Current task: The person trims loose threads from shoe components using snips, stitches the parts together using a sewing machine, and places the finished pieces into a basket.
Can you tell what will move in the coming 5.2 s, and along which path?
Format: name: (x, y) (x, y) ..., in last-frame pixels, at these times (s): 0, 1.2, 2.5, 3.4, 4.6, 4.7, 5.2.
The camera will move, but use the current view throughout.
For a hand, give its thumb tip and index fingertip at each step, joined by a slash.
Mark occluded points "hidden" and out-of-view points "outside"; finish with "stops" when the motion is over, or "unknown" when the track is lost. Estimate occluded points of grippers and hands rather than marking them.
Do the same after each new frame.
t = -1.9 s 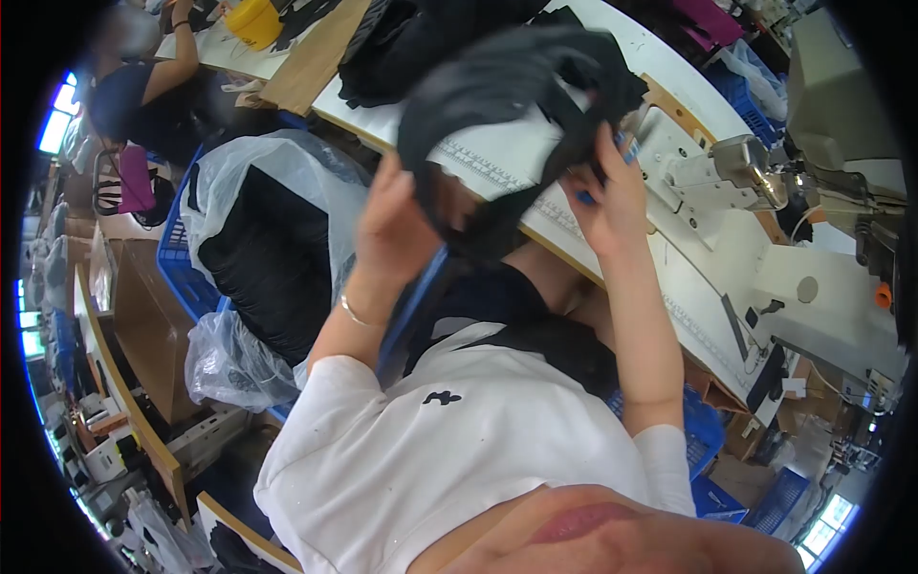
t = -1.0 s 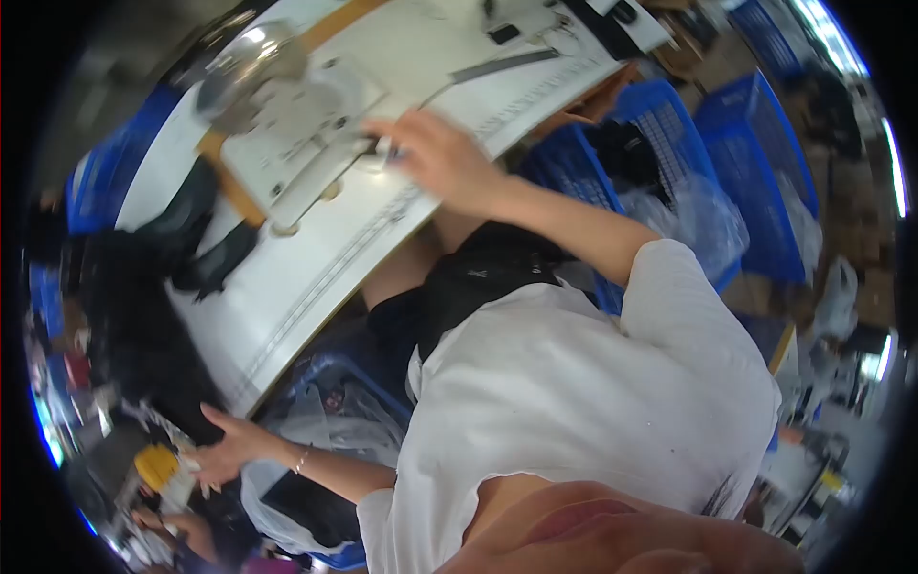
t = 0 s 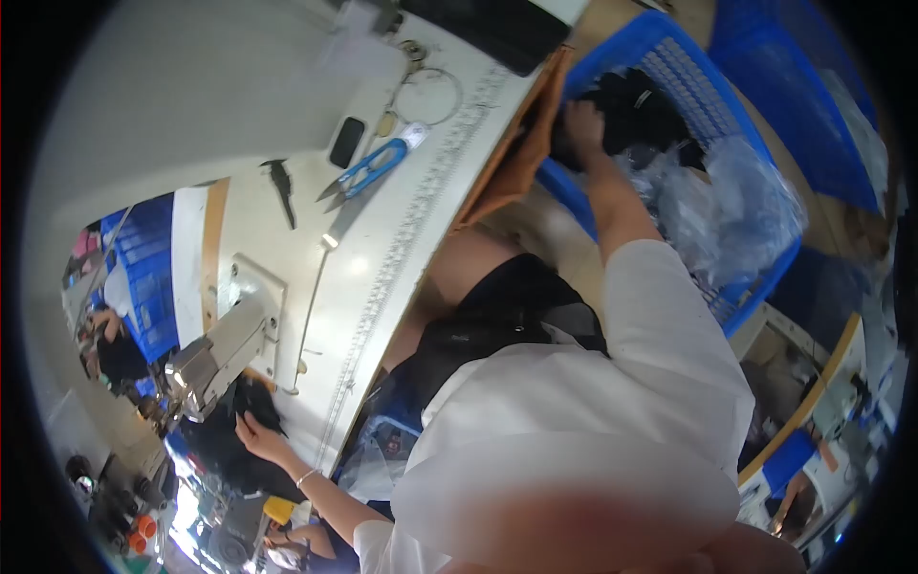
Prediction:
black shoe upper with mesh panel: (610, 112) (672, 132) (208, 419) (205, 414) (202, 410) (198, 415) (192, 410)
left hand: (245, 412)/(233, 407) (236, 434)/(221, 427) (230, 442)/(207, 441) (223, 436)/(197, 434) (211, 429)/(193, 428) (208, 432)/(192, 432) (203, 427)/(197, 432)
right hand: (570, 116)/(574, 110) (698, 123)/(697, 102) (215, 390)/(195, 406) (214, 383)/(191, 401) (208, 377)/(187, 397) (215, 391)/(195, 411) (220, 396)/(204, 411)

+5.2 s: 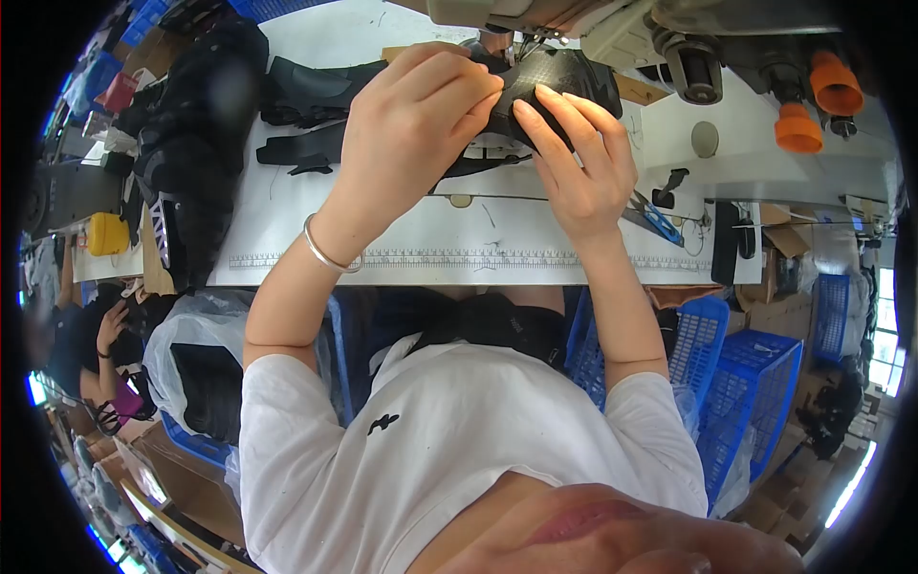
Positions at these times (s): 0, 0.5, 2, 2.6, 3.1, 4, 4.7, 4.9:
black shoe upper with mesh panel: (534, 89) (535, 82) (516, 127) (516, 124) (519, 121) (526, 107) (525, 96) (541, 83)
left hand: (487, 96)/(487, 84) (484, 85)/(481, 80) (469, 122)/(502, 87) (478, 143)/(504, 125) (484, 143)/(502, 131) (488, 120)/(507, 102) (458, 123)/(503, 88) (492, 144)/(528, 102)
right hand: (537, 133)/(523, 107) (541, 127)/(528, 97) (573, 141)/(582, 89) (539, 163)/(543, 107) (532, 169)/(548, 107) (546, 141)/(558, 88) (545, 114)/(566, 62) (546, 120)/(573, 72)

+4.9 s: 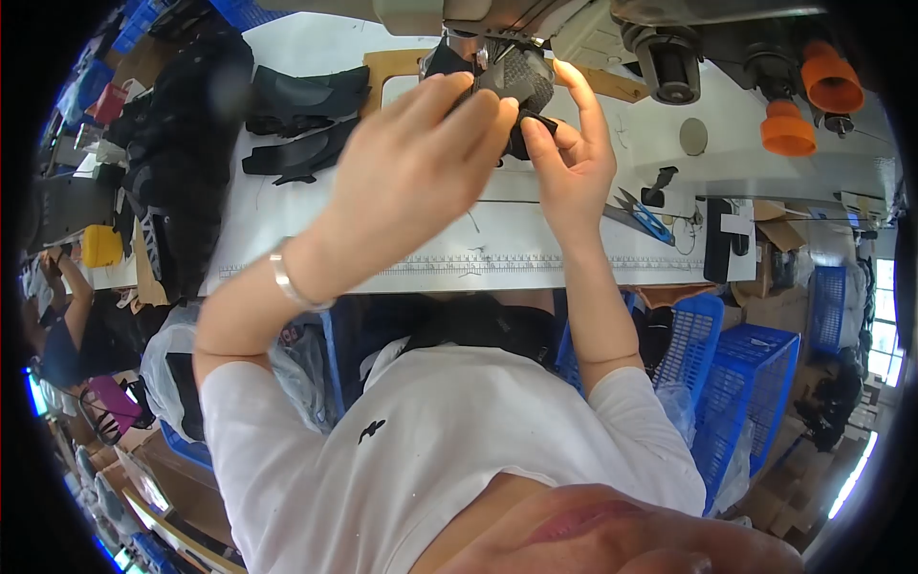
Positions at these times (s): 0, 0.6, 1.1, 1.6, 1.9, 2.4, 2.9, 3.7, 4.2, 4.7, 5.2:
black shoe upper with mesh panel: (516, 86) (506, 81) (504, 81) (499, 80) (494, 76) (496, 77) (490, 71) (516, 81) (501, 77) (509, 83) (501, 93)
left hand: (467, 151)/(501, 107) (490, 138)/(502, 107) (491, 138)/(501, 106) (489, 130)/(507, 91) (495, 129)/(501, 101) (499, 111)/(499, 102) (487, 112)/(496, 97) (467, 120)/(493, 89) (486, 118)/(485, 108) (467, 123)/(486, 95) (447, 111)/(478, 86)
right hand: (523, 124)/(552, 73) (522, 130)/(531, 90) (521, 129)/(530, 87) (528, 114)/(533, 73) (543, 105)/(530, 74) (554, 104)/(529, 77) (545, 112)/(527, 84) (577, 68)/(547, 45) (581, 91)/(529, 64) (572, 125)/(526, 82) (557, 148)/(523, 91)

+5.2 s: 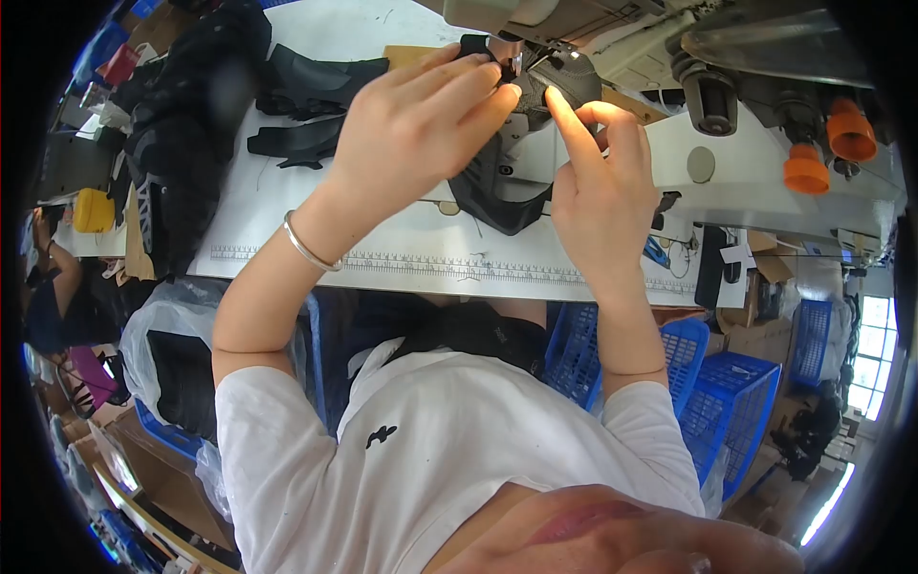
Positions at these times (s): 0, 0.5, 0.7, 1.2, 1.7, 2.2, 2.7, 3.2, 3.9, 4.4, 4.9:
black shoe upper with mesh panel: (531, 100) (525, 93) (523, 89) (516, 85) (514, 100) (520, 118) (519, 120) (519, 121) (519, 118) (495, 104) (520, 117)
left hand: (476, 111)/(511, 90) (459, 98)/(493, 82) (453, 90)/(490, 73) (431, 71)/(483, 62) (458, 81)/(495, 66) (472, 108)/(498, 87) (472, 104)/(499, 89) (487, 106)/(503, 96) (471, 102)/(504, 89) (406, 54)/(443, 29) (485, 134)/(510, 105)
right hand: (575, 162)/(552, 102) (559, 172)/(542, 110) (554, 166)/(546, 104) (560, 155)/(539, 96) (582, 122)/(556, 74) (586, 90)/(561, 56) (585, 86)/(562, 55) (574, 78)/(578, 90) (583, 83)/(561, 57) (589, 101)/(590, 85) (549, 133)/(545, 92)

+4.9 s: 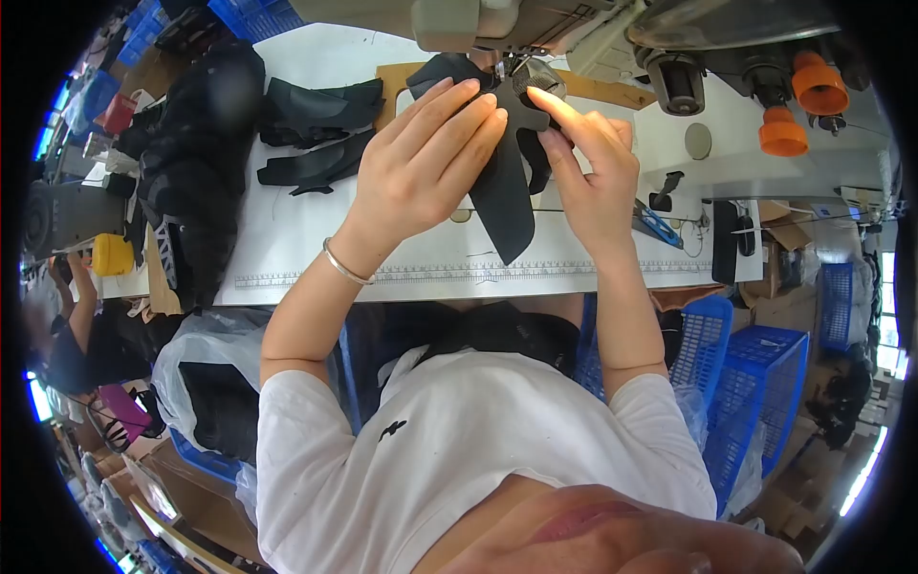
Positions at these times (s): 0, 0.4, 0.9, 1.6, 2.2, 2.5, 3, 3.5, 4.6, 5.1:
left hand: (479, 143)/(497, 112) (481, 143)/(497, 113) (472, 115)/(478, 79) (487, 139)/(504, 109) (490, 141)/(510, 114) (488, 140)/(506, 113) (488, 133)/(507, 109) (491, 133)/(511, 109) (488, 133)/(511, 98) (488, 129)/(510, 98)

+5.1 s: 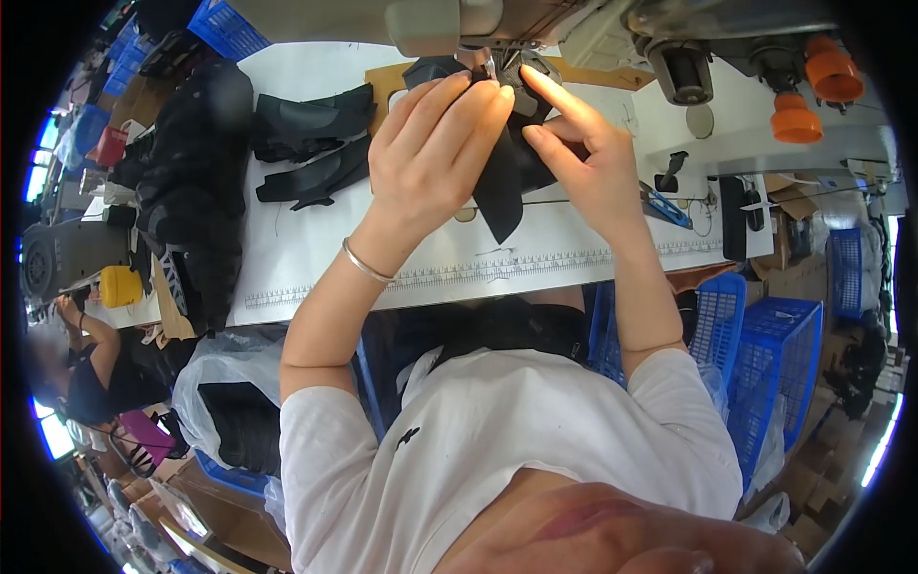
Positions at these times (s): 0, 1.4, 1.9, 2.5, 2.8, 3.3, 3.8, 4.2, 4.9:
black shoe upper with mesh panel: (516, 115) (511, 88) (509, 87) (514, 92) (504, 89) (490, 85) (504, 95) (509, 101) (500, 116)
left hand: (484, 128)/(504, 94) (478, 140)/(490, 94) (478, 133)/(501, 93) (489, 137)/(504, 104) (493, 134)/(500, 107) (503, 128)/(495, 106) (473, 124)/(495, 95) (466, 125)/(488, 95) (460, 104)/(471, 86)
right hand: (528, 136)/(526, 71) (500, 143)/(531, 75) (496, 146)/(529, 77) (500, 153)/(529, 81) (551, 143)/(554, 94) (541, 112)/(528, 85) (541, 111)/(524, 86) (535, 115)/(521, 91) (529, 106)/(513, 84)

